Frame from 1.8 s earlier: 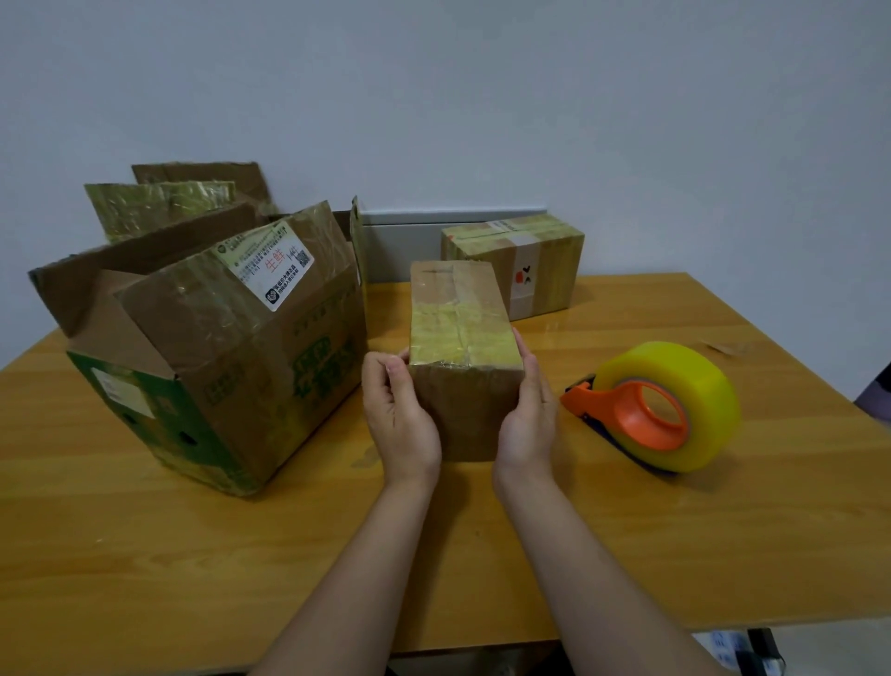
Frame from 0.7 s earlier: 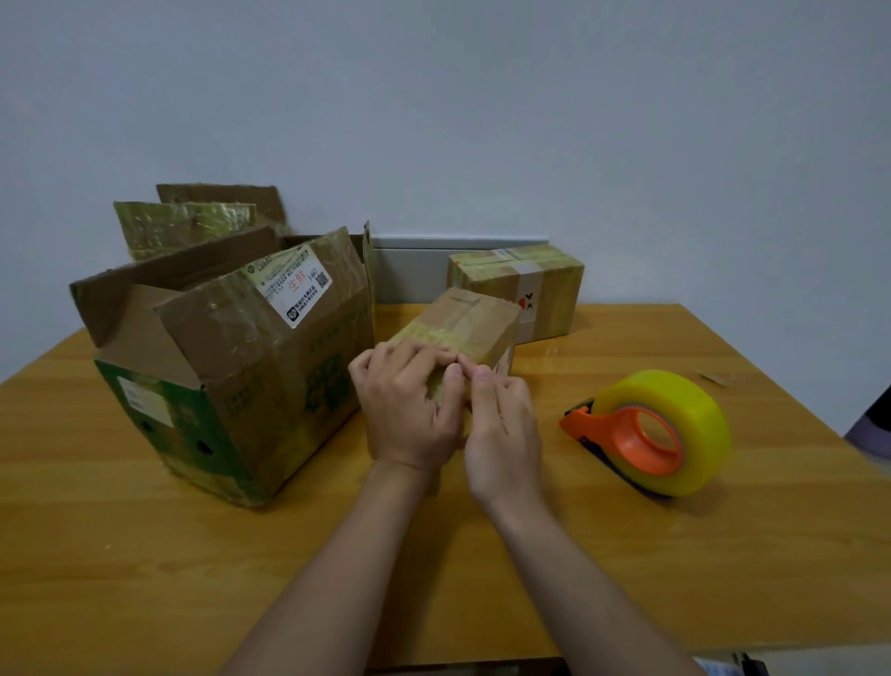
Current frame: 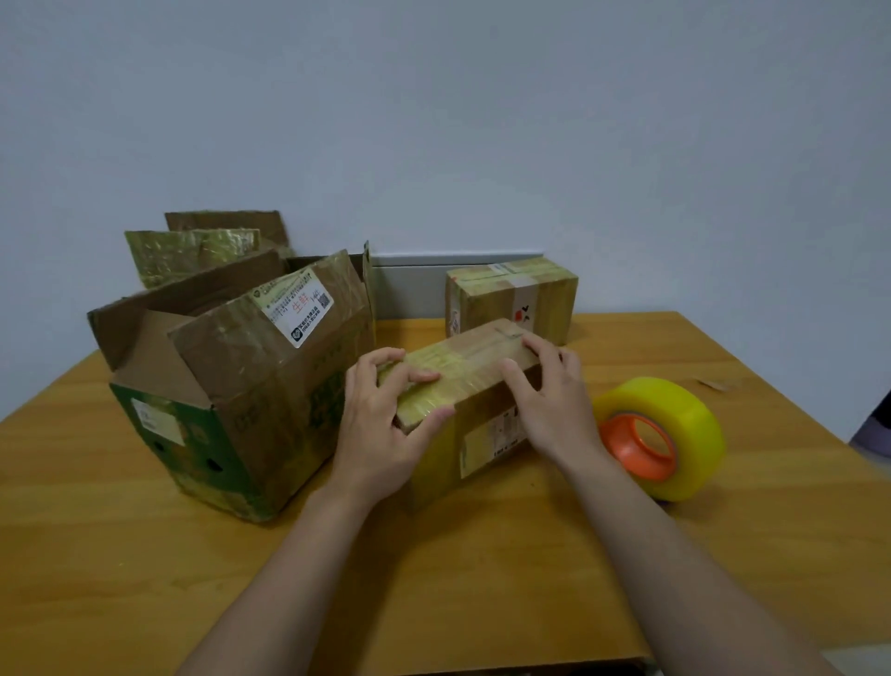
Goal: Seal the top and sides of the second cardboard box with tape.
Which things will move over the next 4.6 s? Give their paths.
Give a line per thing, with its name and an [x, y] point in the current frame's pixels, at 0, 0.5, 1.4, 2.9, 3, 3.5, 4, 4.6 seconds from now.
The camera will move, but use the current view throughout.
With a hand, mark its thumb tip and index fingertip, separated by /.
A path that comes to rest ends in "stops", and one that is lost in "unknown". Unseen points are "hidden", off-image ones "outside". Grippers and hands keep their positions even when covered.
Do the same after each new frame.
small brown taped cardboard box: [466, 404] [483, 409] [500, 396] [479, 383] stops
orange dispenser with yellow tape roll: [654, 439] [654, 439] [670, 450] [620, 501] [621, 496] [635, 475] [635, 443] [677, 388]
left hand: [450, 398]/[437, 377] [442, 391]/[436, 370] [521, 361]/[522, 336] [532, 489]/[512, 500] [529, 478]/[512, 496] [520, 497]/[528, 481] [507, 444]/[502, 461] [486, 400]/[485, 401]
right hand: [505, 358]/[522, 334] [539, 380]/[552, 359] [708, 426]/[692, 450] [678, 509]/[638, 493] [669, 495]/[620, 480] [656, 432]/[634, 453] [700, 411]/[624, 396] [667, 320]/[680, 360]

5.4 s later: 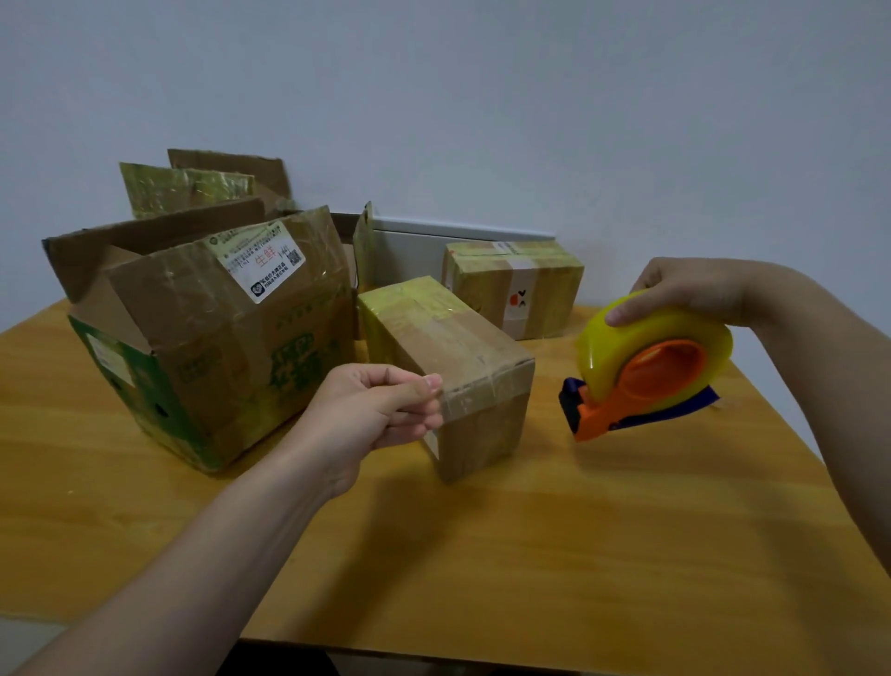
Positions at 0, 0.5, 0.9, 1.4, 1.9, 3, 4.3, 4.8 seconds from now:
small brown taped cardboard box: [448, 369] [448, 369] [449, 371] [430, 374] stops
orange dispenser with yellow tape roll: [650, 362] [609, 368] [601, 382] [574, 416] [533, 444] [535, 468] [553, 474] [553, 479]
left hand: [442, 381]/[442, 392] [444, 382]/[443, 392] [423, 377]/[426, 389] [387, 371]/[385, 381] [431, 346]/[453, 283] [509, 340]/[475, 295] [472, 319]/[479, 294] [473, 321]/[480, 298]
right hand: [607, 318]/[636, 339] [591, 336]/[610, 350] [587, 343]/[605, 361] [559, 364]/[584, 391] [521, 375]/[540, 417] [568, 404]/[536, 412] [569, 443]/[551, 454] [609, 435]/[553, 434]

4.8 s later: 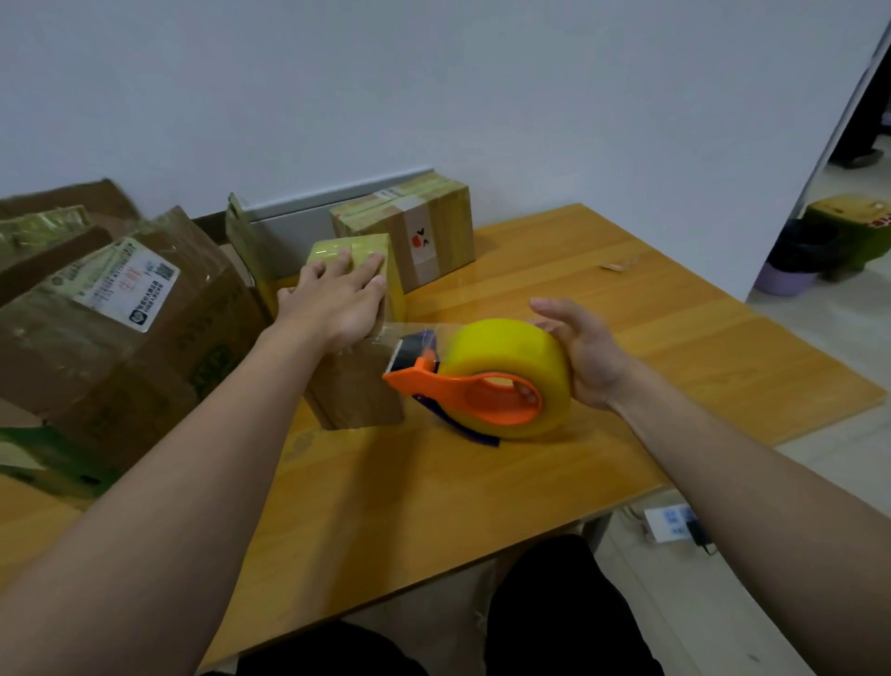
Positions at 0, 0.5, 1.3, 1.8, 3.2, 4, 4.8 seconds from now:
orange dispenser with yellow tape roll: [497, 379] [491, 373] [486, 368] [475, 371] [526, 325] stops
left hand: [378, 271]/[378, 248] [378, 272]/[376, 247] [379, 272]/[378, 247] [375, 272]/[378, 246] [412, 306]/[370, 266] [327, 324]/[333, 305] [301, 362]/[293, 316]
right hand: [525, 318]/[487, 343] [503, 338]/[488, 348] [524, 334]/[492, 348] [514, 350]/[491, 352] [481, 268]/[530, 288] [402, 306]/[376, 297] [429, 314]/[408, 300]

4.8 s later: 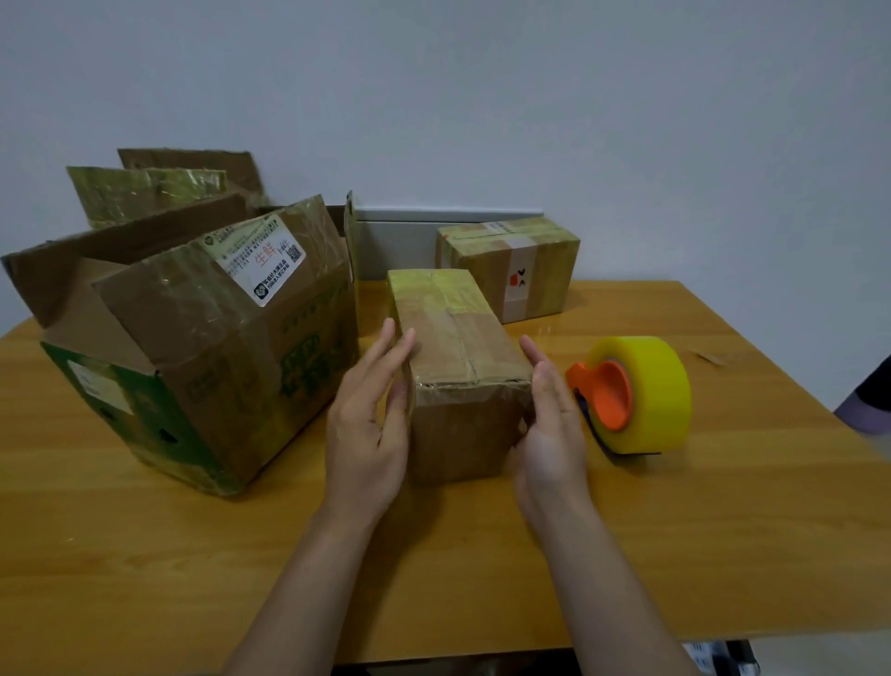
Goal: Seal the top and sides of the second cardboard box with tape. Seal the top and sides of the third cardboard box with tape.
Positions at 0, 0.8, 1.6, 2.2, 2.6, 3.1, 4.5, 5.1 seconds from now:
small brown taped cardboard box: [457, 374] [438, 379] [426, 368] [416, 367] [435, 362] [516, 315] [528, 280] [528, 280]
green and brown cardboard box with white label: hidden hidden hidden hidden hidden hidden [184, 380] [346, 469]
left hand: [399, 377]/[406, 329] [405, 401]/[411, 374] [463, 321]/[446, 351] [439, 326]/[435, 338] [483, 390]/[440, 349] [479, 337]/[457, 286] [205, 371]/[166, 378] [264, 472]/[232, 458]
right hand: [539, 364]/[518, 342] [506, 385]/[505, 363] [473, 391]/[463, 382] [458, 403]/[452, 374] [504, 410]/[483, 379] [486, 373]/[504, 345] [342, 236]/[358, 259] [482, 336]/[535, 379]

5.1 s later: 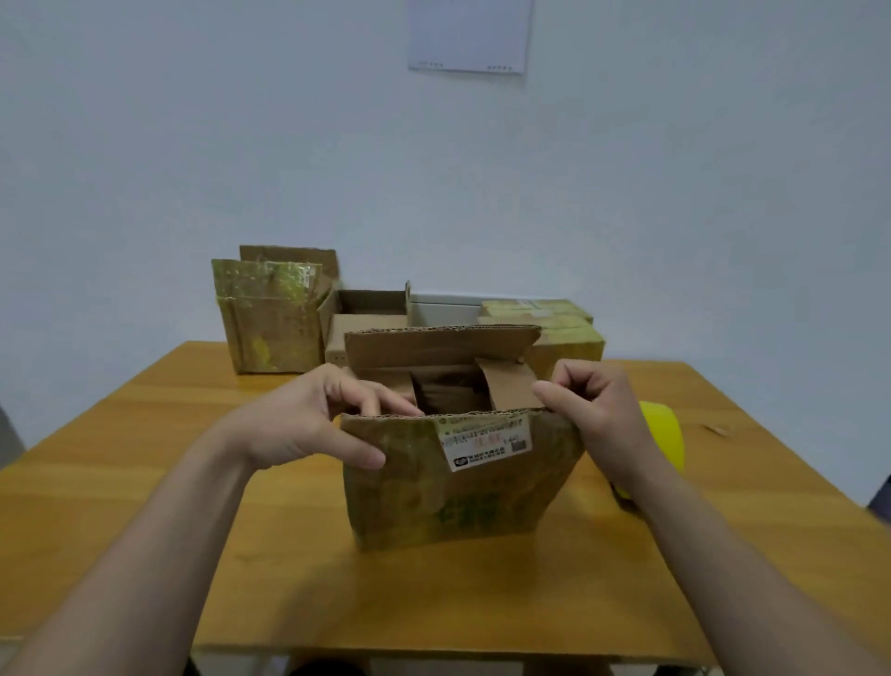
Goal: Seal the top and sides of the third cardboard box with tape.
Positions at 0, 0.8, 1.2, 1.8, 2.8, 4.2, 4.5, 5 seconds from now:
orange dispenser with yellow tape roll: [660, 439] [660, 439] [660, 439] [660, 439] [660, 439] [680, 378] [572, 324] [549, 334]
green and brown cardboard box with white label: [457, 446] [467, 438] [447, 487] [536, 476] [505, 459] [507, 450] [525, 445] [523, 445]
left hand: [380, 468]/[364, 454] [417, 370]/[420, 347] [416, 417]/[415, 399] [490, 481]/[493, 405] [531, 409]/[498, 361] [567, 464]/[525, 375] [581, 439]/[517, 389] [509, 380]/[469, 335]
right hand: [527, 384]/[563, 413] [552, 476]/[576, 455] [558, 390]/[550, 362] [550, 403]/[545, 326] [512, 390]/[508, 383] [675, 341]/[676, 358] [576, 262]/[593, 314] [556, 273]/[556, 309]

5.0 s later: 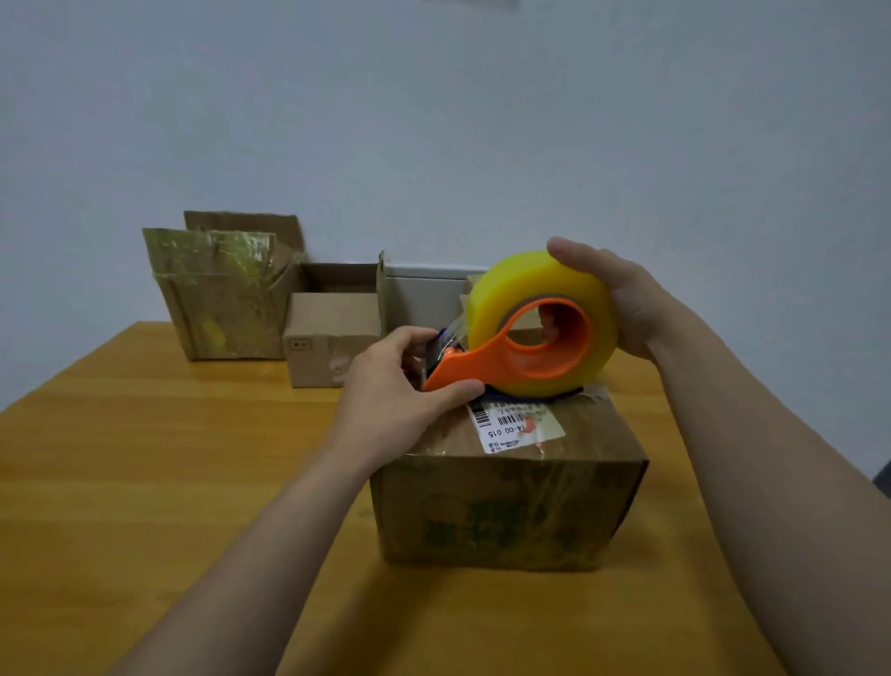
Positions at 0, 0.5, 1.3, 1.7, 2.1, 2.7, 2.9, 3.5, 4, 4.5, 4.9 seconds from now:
left hand: [484, 386]/[438, 323] [480, 387]/[435, 341] [422, 335]/[412, 389] [421, 333]/[410, 386] [424, 337]/[417, 392] [420, 361]/[418, 387] [419, 377]/[415, 392] [407, 327]/[420, 357] [410, 314]/[397, 323] [405, 332]/[359, 321] [411, 336]/[394, 324]
right hand: [546, 245]/[546, 293] [524, 295]/[562, 272] [541, 318]/[558, 269] [542, 316]/[559, 269] [543, 316]/[562, 268] [546, 317]/[561, 270] [546, 316]/[561, 271] [546, 318]/[562, 270] [542, 317]/[551, 285] [535, 331]/[542, 297] [535, 329]/[545, 301]

